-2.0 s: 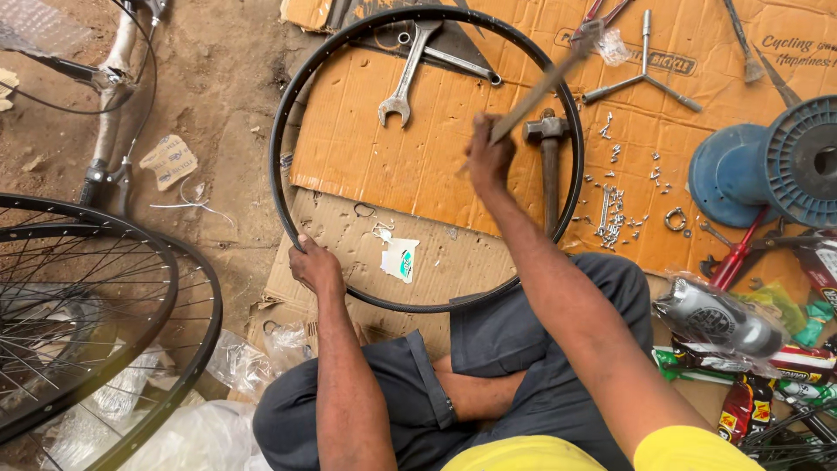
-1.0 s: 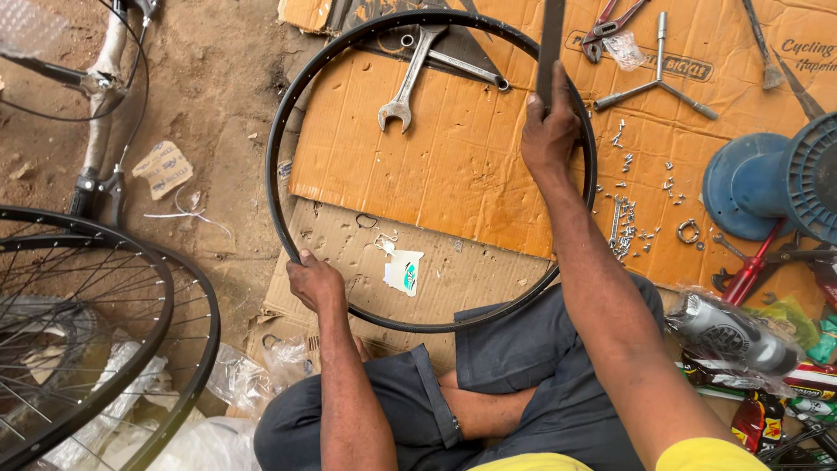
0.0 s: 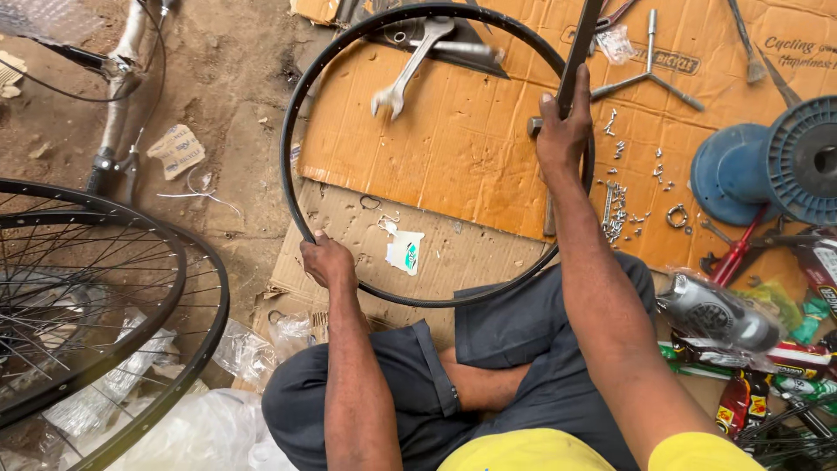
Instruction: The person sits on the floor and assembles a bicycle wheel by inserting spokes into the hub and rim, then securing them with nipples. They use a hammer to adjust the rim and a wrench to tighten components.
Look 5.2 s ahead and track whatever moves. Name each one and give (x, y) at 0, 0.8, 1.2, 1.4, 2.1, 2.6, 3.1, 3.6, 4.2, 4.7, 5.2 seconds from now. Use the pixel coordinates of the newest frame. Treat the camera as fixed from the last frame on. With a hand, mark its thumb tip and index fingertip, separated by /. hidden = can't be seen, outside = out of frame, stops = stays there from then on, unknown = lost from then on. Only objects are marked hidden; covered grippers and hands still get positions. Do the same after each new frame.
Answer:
black bicycle rim: (438, 154) (439, 165) (444, 171) (440, 175) (456, 194) (476, 173) (402, 265) (379, 294) (512, 460) (477, 240) (452, 254)
long flat metal file: (579, 52) (528, 57) (538, 50) (546, 38) outside (811, 271) stops
hammer with wooden handle: (543, 164) (543, 164) (543, 164) (543, 164) (543, 164) (543, 164) (601, 193) (830, 116) stops
handful of silver spoke nipples: (613, 216) (613, 216) (613, 216) (613, 216) (613, 216) (613, 216) (613, 216) (613, 216) (622, 247) (621, 234) (631, 235)
left hand: (319, 232)/(320, 244) (326, 253)/(327, 266) (329, 257)/(326, 267) (326, 258)/(321, 269) (460, 274)/(452, 265) (577, 278)/(546, 286) (498, 400)/(484, 373) (472, 397)/(462, 356) outside (596, 390)/(581, 356) (556, 404)/(548, 365)
right hand: (556, 101)/(597, 67) (514, 107)/(541, 74) (530, 83)/(560, 47) (540, 90)/(559, 65) outside (658, 204)/(664, 196) (556, 174)/(562, 177) (755, 209)/(794, 187) (617, 229)/(610, 216) (595, 220)/(618, 200) (756, 147)/(764, 137)

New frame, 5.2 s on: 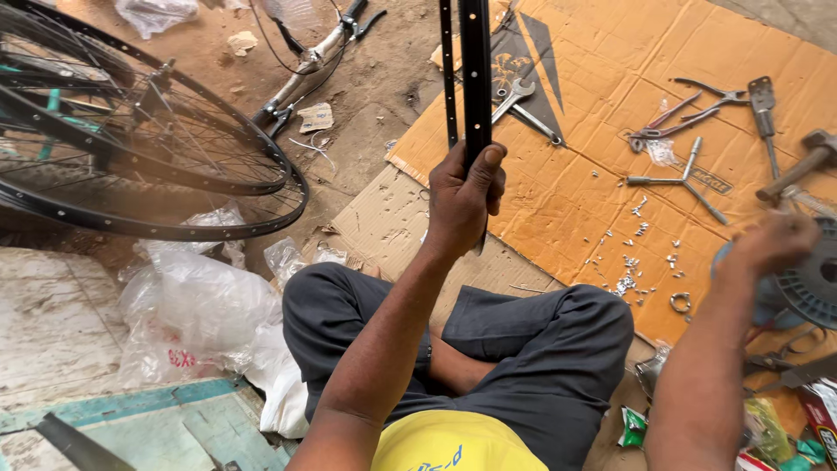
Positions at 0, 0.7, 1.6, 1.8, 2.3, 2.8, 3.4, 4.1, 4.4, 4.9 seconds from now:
black bicycle rim: (473, 85) (431, 151) (509, 148) (494, 149) (498, 159) (519, 178) (497, 176) (458, 171) (456, 151) (474, 146)
left hand: (496, 148)/(502, 156) (425, 201)/(417, 196) (323, 136)/(325, 149) (329, 95)/(318, 108) (327, 119)/(326, 136) (349, 146)/(352, 154) (345, 135)/(354, 151) (298, 129)/(311, 143) (322, 118)/(333, 134) (389, 161)/(390, 177)
right hand: (738, 208)/(747, 203) (509, 242)/(516, 230) (570, 192)/(571, 191) (598, 194)/(604, 193) (587, 206)/(589, 205) (598, 214)/(601, 210) (582, 225)/(588, 219) (570, 235)/(583, 229) (576, 216)/(582, 213) (573, 218)/(579, 208)

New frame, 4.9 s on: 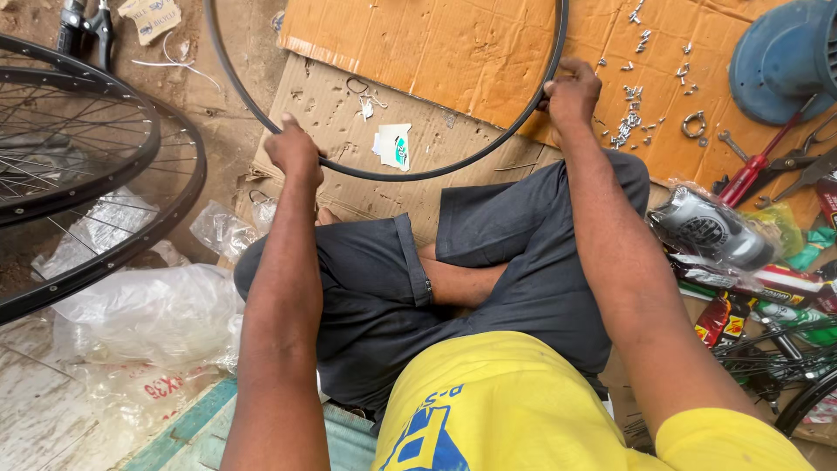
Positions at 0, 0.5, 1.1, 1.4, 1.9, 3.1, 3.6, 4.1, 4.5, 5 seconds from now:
black bicycle rim: (387, 33) (425, 40) (380, 46) stops
wheel hub with black spokes: hidden hidden outside (767, 362) (783, 372) (815, 380) outside outside outside outside
left hand: (283, 109)/(296, 130) (353, 158)/(333, 162) (777, 334)/(766, 321) (676, 330)/(664, 321) (690, 311)/(679, 298) outside/(835, 275) (615, 330)/(627, 255) outside (417, 299)/(412, 192) (379, 216)/(340, 186)
right hand: (547, 85)/(551, 67) (603, 99)/(604, 86) (733, 331)/(737, 321) (786, 348)/(819, 354) (799, 335)/outside (725, 352)/(836, 314) (664, 400)/(744, 347) (661, 334)/(557, 310) (468, 227)/(412, 152) (448, 233)/(413, 183)

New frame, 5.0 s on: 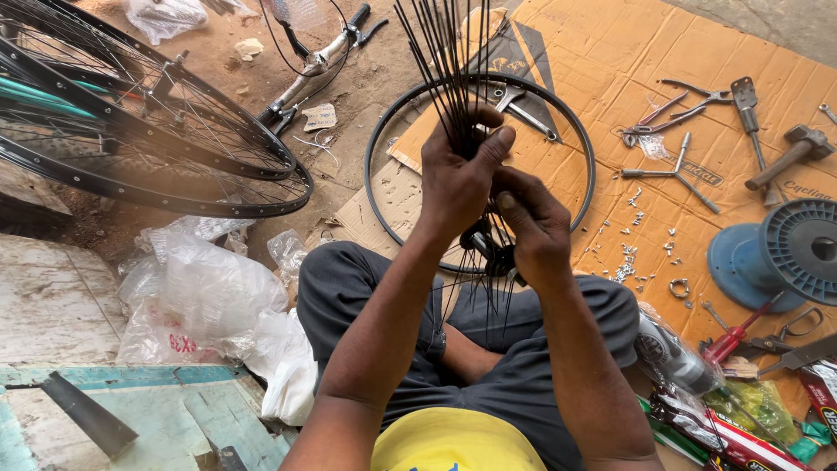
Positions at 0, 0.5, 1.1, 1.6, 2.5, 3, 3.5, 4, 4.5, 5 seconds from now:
wheel hub with black spokes: (489, 249) (487, 144) (476, 162) (473, 157) (472, 147) (476, 138) (479, 137) (477, 138) stops
left hand: (508, 130)/(496, 125) (461, 24)/(451, 35) (419, 169)/(421, 173) (422, 174)/(422, 182) (415, 171)/(421, 180) (448, 161)/(456, 143) (450, 147)/(452, 144) (444, 184)/(444, 184) (450, 189)/(444, 189) (455, 190)/(449, 191)
right hand: (509, 201)/(501, 176) (548, 221)/(472, 191) (515, 193)/(517, 180) (484, 174)/(485, 161) (484, 220)/(482, 218) (475, 216)/(473, 213) (488, 204)/(478, 209) (485, 212)/(481, 219) (500, 211)/(504, 215) (478, 199)/(484, 203)

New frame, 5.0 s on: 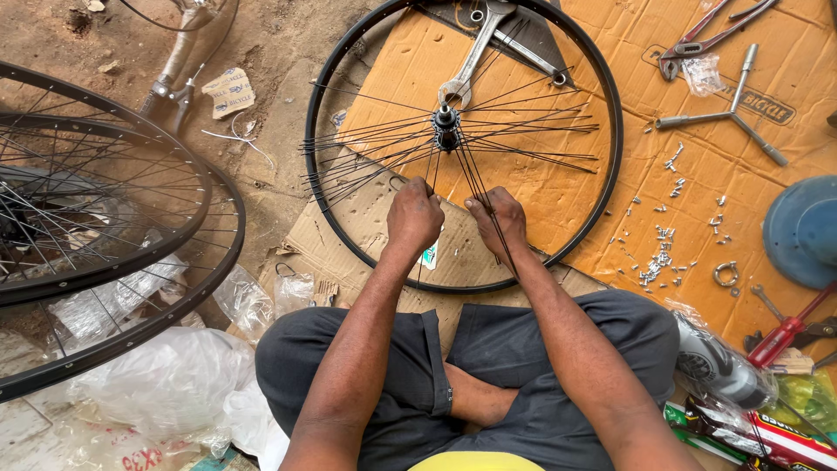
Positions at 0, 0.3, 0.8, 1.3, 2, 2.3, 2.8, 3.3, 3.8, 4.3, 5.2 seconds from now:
black bicycle rim: (463, 141) (463, 141) (463, 141) (463, 141) (491, 185) (486, 192) (472, 193) (472, 193) (472, 197) (448, 188) (456, 180)
wheel hub with black spokes: (447, 128) (443, 129) (444, 128) (446, 148) (470, 165) (465, 164) (486, 183) (503, 194) (490, 194) (473, 176) (483, 166)
left hand: (435, 197)/(427, 199) (442, 195)/(432, 200) (437, 182)/(450, 190) (454, 231)/(464, 217) (451, 297)/(452, 288) (449, 309)/(446, 299) (463, 254)/(467, 247) (463, 224)/(465, 222) (479, 266)/(476, 268) (484, 273)/(476, 278) (490, 263)/(482, 268)
right hand: (467, 200)/(474, 201) (463, 199)/(475, 213) (499, 205)/(466, 217) (476, 252)/(480, 249) (488, 258)/(490, 255) (487, 255)/(490, 249) (487, 248)/(494, 244) (485, 256)/(489, 248) (480, 256)/(487, 251) (507, 235)/(501, 222) (506, 227)/(499, 205)

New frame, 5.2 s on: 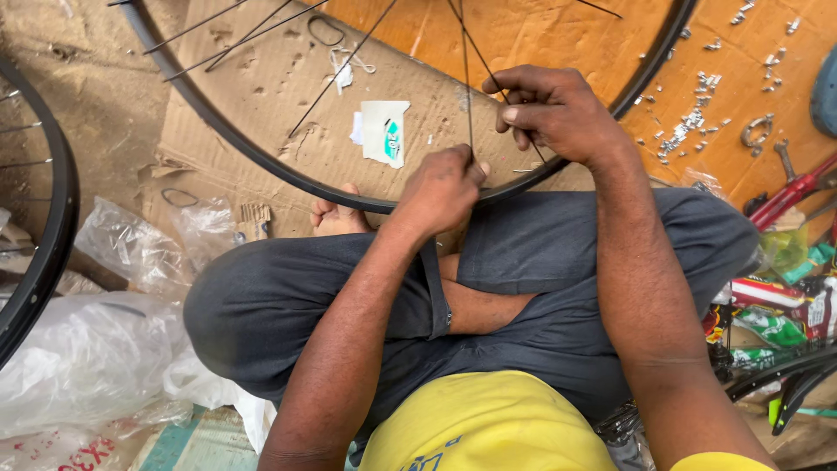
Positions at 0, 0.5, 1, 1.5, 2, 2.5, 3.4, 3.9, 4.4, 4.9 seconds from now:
black bicycle rim: (405, 46) (387, 12) outside outside outside outside (403, 20) outside outside (433, 18)
wheel hub with black spokes: (451, 13) outside outside outside outside outside (416, 13) outside outside outside
handful of silver spoke nipples: (688, 120) (688, 120) (686, 122) (728, 63) (689, 34) (662, 45) (688, 142) (518, 227) (522, 216) (513, 222)
left hand: (482, 166)/(468, 172) (474, 162)/(460, 179) (464, 159)/(449, 175) (460, 160)/(448, 176) (463, 157)/(451, 172) (461, 158)/(451, 174) (462, 159)/(447, 175) (480, 146)/(466, 160) (483, 150)/(466, 149) (493, 149)/(480, 152)
right hand: (500, 110)/(483, 78) (680, 196)/(683, 186) (595, 162)/(611, 121) (659, 63)/(684, 38) (634, 34)/(648, 2) (630, 28)/(653, 41) (691, 98)/(690, 83) (506, 181)/(498, 178) (498, 198)/(493, 187) (498, 197)/(496, 185)

